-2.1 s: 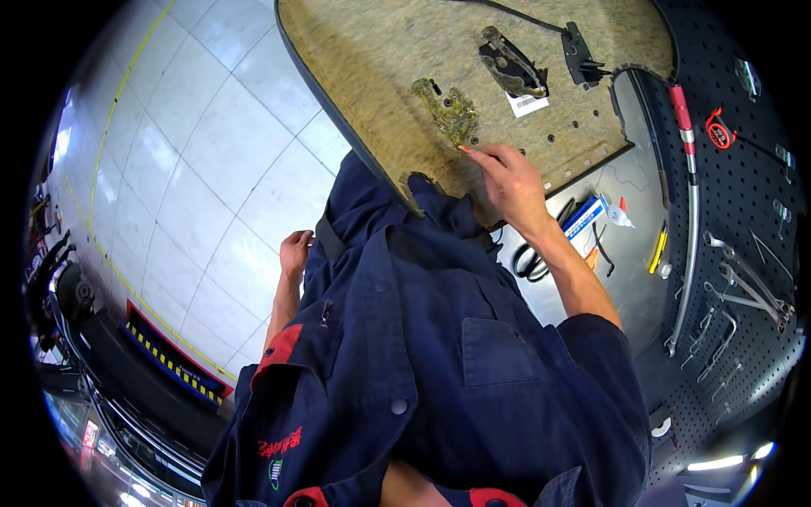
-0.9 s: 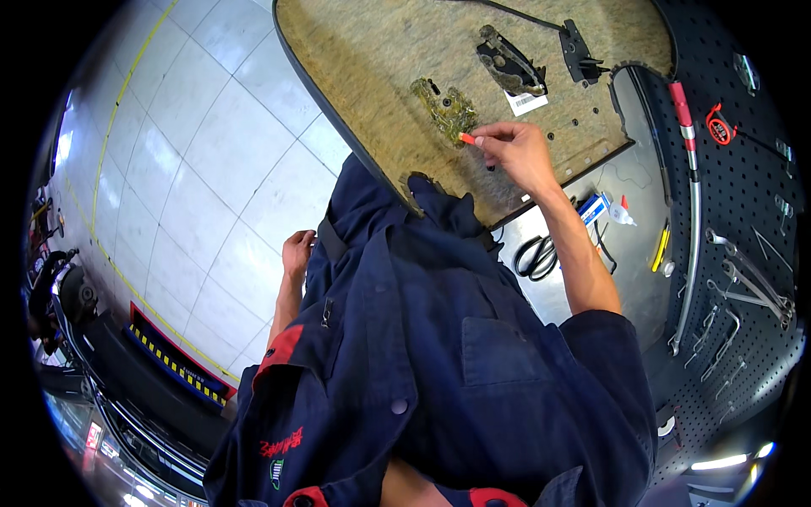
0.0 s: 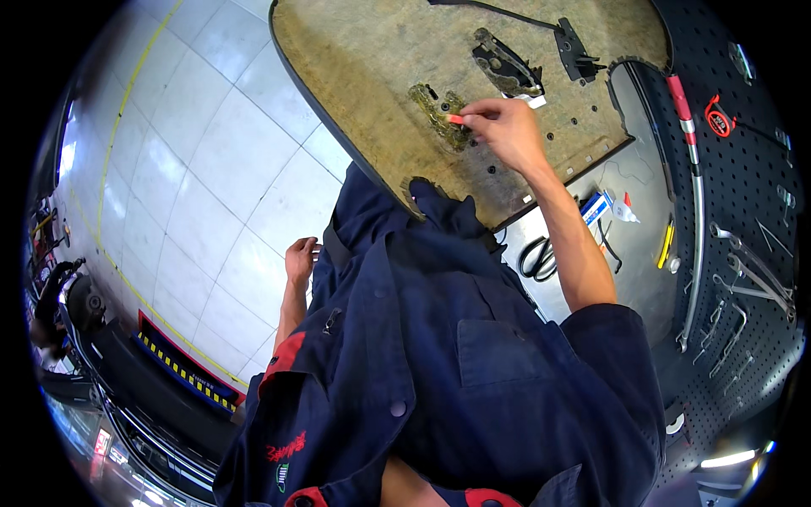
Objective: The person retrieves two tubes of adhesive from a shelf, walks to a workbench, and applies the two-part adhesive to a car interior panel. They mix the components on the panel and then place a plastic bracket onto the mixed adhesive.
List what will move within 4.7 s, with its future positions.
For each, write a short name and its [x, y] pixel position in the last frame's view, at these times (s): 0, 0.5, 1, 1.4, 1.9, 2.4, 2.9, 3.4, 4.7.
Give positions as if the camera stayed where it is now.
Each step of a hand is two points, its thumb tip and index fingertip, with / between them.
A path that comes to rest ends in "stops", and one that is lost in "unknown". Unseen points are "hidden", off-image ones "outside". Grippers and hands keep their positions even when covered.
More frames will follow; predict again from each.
small orange mixing spatula: [455, 119] [453, 135] [474, 142] [469, 111] [508, 144] [575, 283] [580, 219] [597, 231] [597, 231]
black plastic bracket: [507, 65] [507, 65] [507, 65] [507, 65] [507, 65] [507, 65] [507, 65] [507, 65] [446, 139]
left hand: [313, 237]/[317, 238] [314, 237]/[318, 238] [316, 237]/[319, 238] [308, 236]/[311, 236] [280, 215]/[281, 215] [230, 147]/[232, 148] [195, 90]/[199, 88] [465, 36]/[480, 17] [408, 91]/[403, 76]
right hand: [470, 118]/[467, 112] [469, 132]/[464, 128] [485, 141]/[482, 137] [486, 118]/[485, 114] [529, 162]/[529, 154] [572, 290]/[573, 288] [582, 228]/[584, 228] [600, 248]/[602, 245] [454, 175]/[483, 157]

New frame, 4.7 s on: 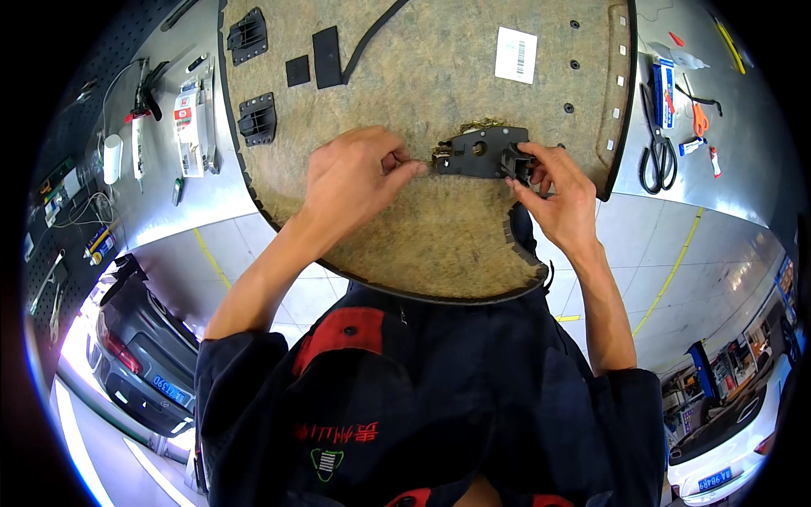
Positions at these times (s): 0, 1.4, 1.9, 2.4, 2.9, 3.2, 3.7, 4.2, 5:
left hand: [416, 171]/[397, 162] [429, 168]/[405, 159] [449, 159]/[467, 134] [445, 160]/[461, 133] [446, 161]/[465, 132] [479, 174]/[504, 136] [488, 171]/[507, 140] [487, 169]/[503, 140] [393, 135]/[382, 118]
right hand: [518, 184]/[524, 148] [509, 180]/[515, 143] [505, 181]/[514, 143] [504, 179]/[514, 142] [533, 186]/[547, 147] [576, 205]/[591, 193] [552, 205]/[564, 194] [548, 202]/[559, 194] [552, 189]/[570, 163]

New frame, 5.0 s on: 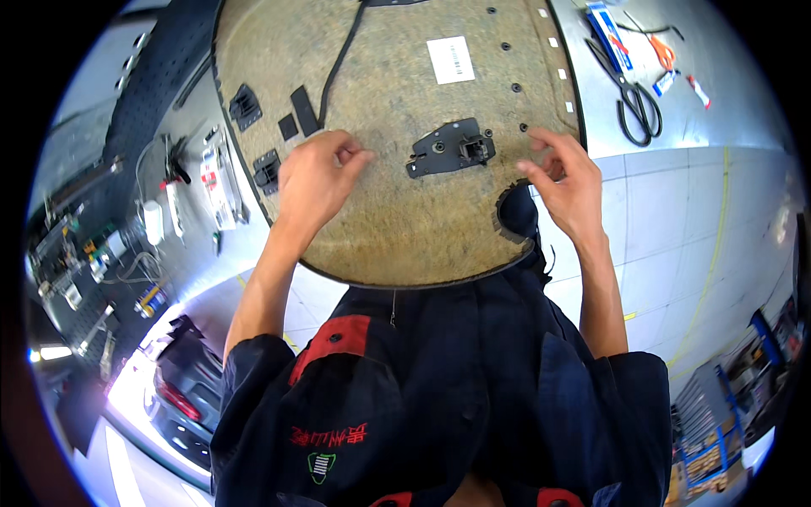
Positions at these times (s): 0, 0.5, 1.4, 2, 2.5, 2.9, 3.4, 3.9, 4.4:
left hand: [371, 160]/[360, 149] [426, 151]/[397, 158] [429, 149]/[402, 156] [455, 139]/[428, 132] [448, 139]/[426, 132] [452, 138]/[424, 132] [433, 136]/[424, 129] [442, 138]/[411, 136] [443, 141]/[409, 143]
right hand: [526, 167]/[533, 137] [487, 164]/[484, 134] [486, 164]/[480, 136] [485, 163]/[487, 141] [483, 163]/[485, 140] [500, 166]/[484, 132] [505, 151]/[491, 120] [522, 111]/[514, 99] [562, 94]/[557, 84]

